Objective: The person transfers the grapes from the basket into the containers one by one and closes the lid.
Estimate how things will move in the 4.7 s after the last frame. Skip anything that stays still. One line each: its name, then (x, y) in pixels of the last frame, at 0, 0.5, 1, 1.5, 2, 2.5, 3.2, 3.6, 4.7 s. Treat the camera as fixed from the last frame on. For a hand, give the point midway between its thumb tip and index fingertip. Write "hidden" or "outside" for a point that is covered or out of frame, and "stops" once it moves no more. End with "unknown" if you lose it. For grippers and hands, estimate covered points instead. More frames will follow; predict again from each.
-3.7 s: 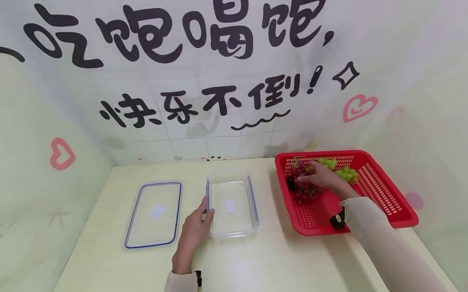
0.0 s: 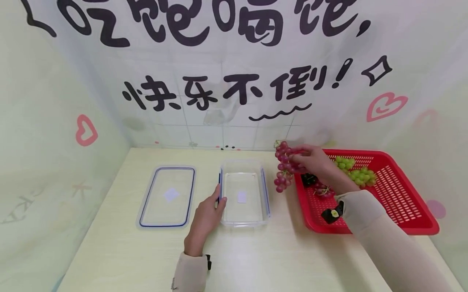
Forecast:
red grape bunch: (284, 165) (267, 167) (252, 174) (241, 182) (236, 188) (233, 193) (231, 197) stops
right hand: (283, 155) (265, 157) (250, 163) (239, 172) (234, 177) (231, 180) (229, 186) (232, 183) (253, 161)

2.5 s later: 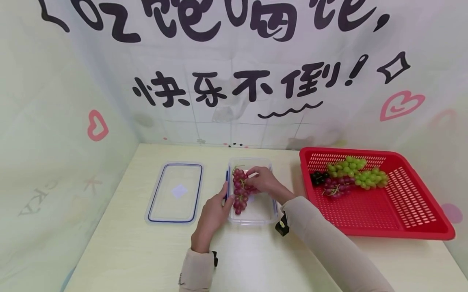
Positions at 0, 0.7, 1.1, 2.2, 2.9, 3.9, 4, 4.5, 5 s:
right hand: (239, 178) (236, 183) (240, 181) (261, 159) (293, 150) (325, 147) (330, 147) (348, 149) unknown

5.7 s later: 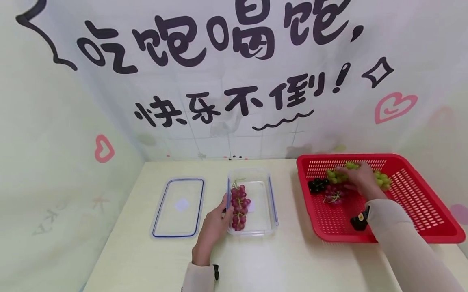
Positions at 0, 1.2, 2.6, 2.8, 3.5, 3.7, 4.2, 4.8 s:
green grape bunch: (342, 173) (346, 173) (344, 167) (340, 164) (324, 160) (319, 161) (303, 167) (287, 177)
right hand: (337, 165) (341, 164) (341, 156) (337, 153) (320, 148) (314, 150) (298, 155) (281, 166)

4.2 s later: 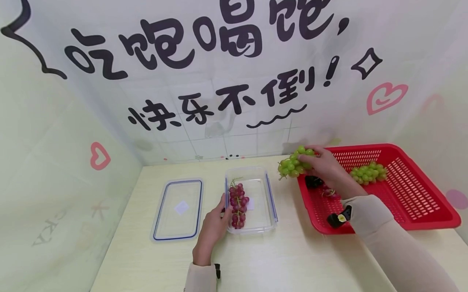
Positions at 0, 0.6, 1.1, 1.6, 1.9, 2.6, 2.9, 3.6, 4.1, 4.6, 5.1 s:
green grape bunch: (296, 162) (281, 172) (271, 183) (262, 193) (258, 199) (255, 206) (255, 206) (256, 202) stops
right hand: (292, 151) (276, 162) (265, 172) (254, 183) (248, 190) (245, 199) (247, 196) (255, 185) (261, 178) (274, 166) (292, 161)

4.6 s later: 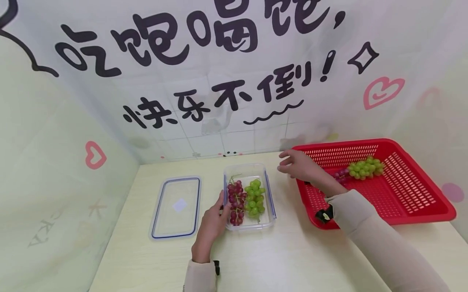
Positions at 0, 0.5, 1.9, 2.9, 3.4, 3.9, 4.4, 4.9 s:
right hand: (272, 163) (290, 157) (305, 163) (301, 169) (296, 176) stops

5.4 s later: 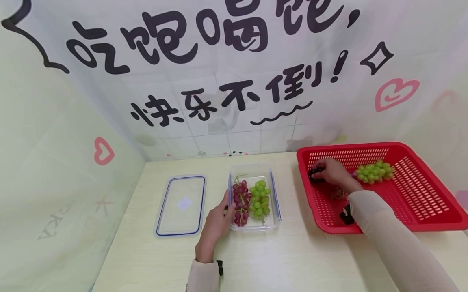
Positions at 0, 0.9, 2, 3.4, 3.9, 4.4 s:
small black grape bunch: (317, 173) (319, 166) (318, 161) (289, 157) (279, 161) (269, 167)
right hand: (305, 174) (309, 163) (306, 157) (281, 154) (270, 158) (261, 164)

